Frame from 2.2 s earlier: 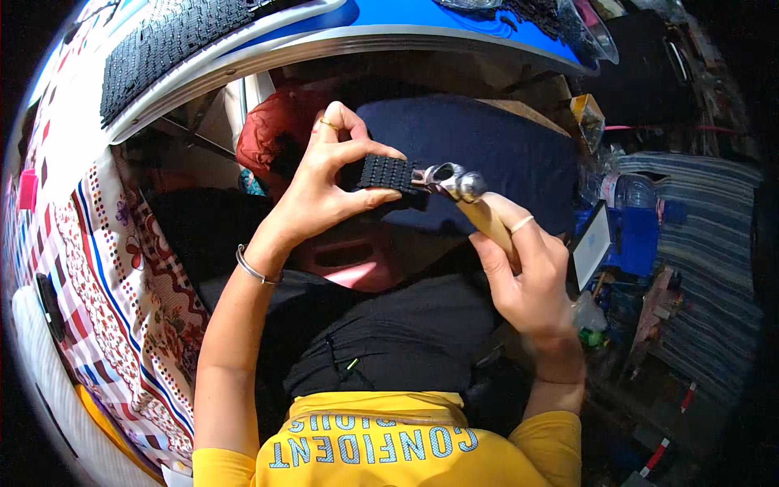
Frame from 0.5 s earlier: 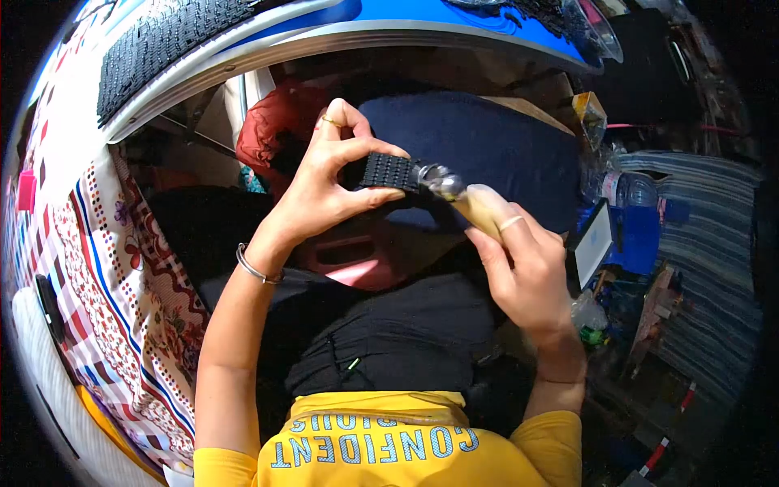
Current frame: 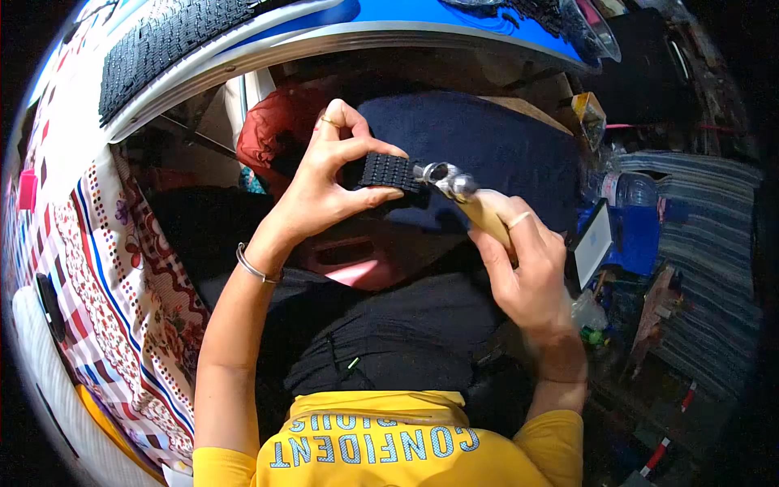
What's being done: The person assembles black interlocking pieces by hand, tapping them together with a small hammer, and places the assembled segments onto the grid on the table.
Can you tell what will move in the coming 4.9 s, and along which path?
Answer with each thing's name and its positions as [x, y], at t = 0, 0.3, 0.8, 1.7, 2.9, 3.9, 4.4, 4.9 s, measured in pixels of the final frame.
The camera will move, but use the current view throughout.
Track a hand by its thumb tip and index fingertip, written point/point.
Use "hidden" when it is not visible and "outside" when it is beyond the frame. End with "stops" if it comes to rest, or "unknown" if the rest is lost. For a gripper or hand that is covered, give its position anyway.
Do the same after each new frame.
small wooden-handled hammer: [475, 209] [371, 225] [374, 232] [537, 204] stops
small black link segment: [391, 173] [394, 172] [395, 172] [300, 160] hidden hidden hidden hidden
long batch of black link segments: hidden hidden hidden hidden [126, 73] [126, 65] [128, 61] [105, 67]
left hand: [394, 197]/[401, 162] [392, 196]/[399, 161] [394, 197]/[401, 159] [285, 138]/[289, 134] [270, 140]/[275, 141] [120, 113]/[122, 15] [127, 100]/[129, 10] [110, 101]/[104, 15]
right hand: [476, 240]/[478, 197] [387, 240]/[395, 201] [389, 245]/[395, 210] [528, 220]/[530, 197] stops

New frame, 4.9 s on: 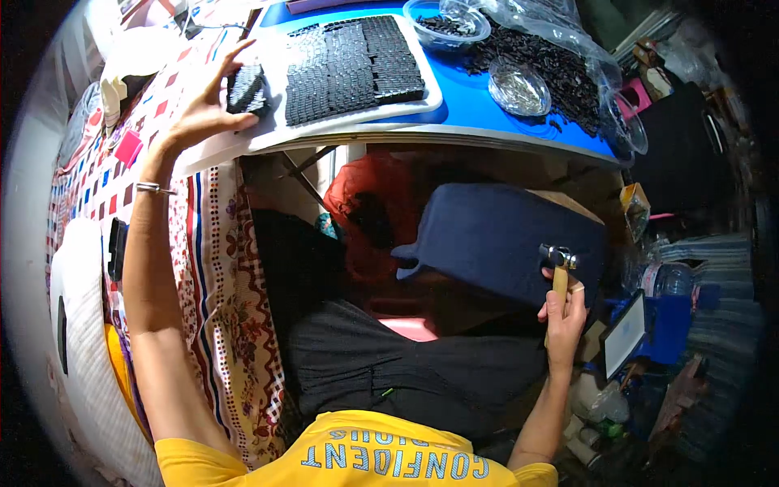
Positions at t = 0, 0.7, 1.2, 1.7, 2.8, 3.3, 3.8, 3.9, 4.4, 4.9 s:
small wooden-handled hammer: [560, 280] [565, 283] [604, 237] [597, 219] [612, 228] [569, 261] stops
long batch of black link segments: [247, 90] [411, 148] [524, 210] stops
left hand: [251, 121]/[253, 46] [483, 254]/[549, 210] [499, 254]/[526, 181] [473, 194]/[494, 175] [487, 190]/[499, 172] [489, 243]/[509, 224] [489, 240]/[510, 224] [490, 240]/[511, 225] [488, 246]/[506, 230] [480, 247]/[497, 229]
right hand: [549, 292]/[554, 276] [555, 291]/[557, 276] [591, 246]/[602, 239] [591, 230]/[598, 226] [602, 237]/[612, 234] [555, 272]/[564, 266] stops

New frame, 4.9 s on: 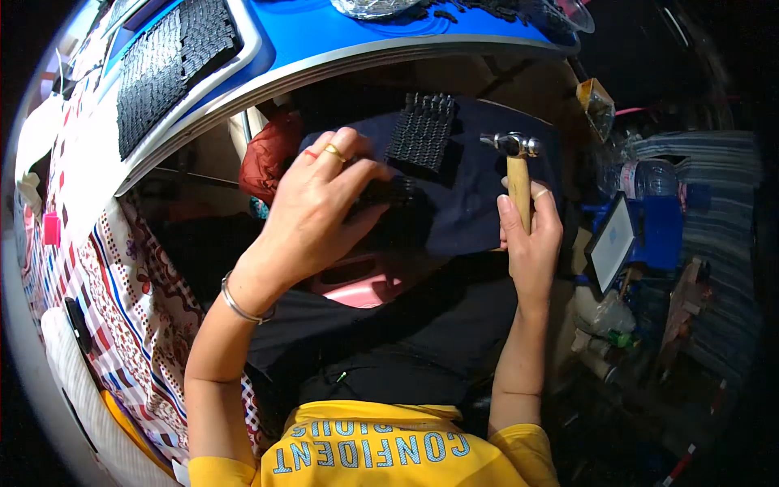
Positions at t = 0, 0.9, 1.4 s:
small wooden-handled hammer: [519, 181] [389, 181] [400, 193]
small black link segment: [394, 192] [349, 203] [347, 206]
left hand: [371, 203]/[382, 176] [338, 225]/[333, 191] [337, 225]/[332, 194]
right hand: [503, 202]/[508, 186] [373, 229]/[383, 181] [379, 224]/[393, 187]

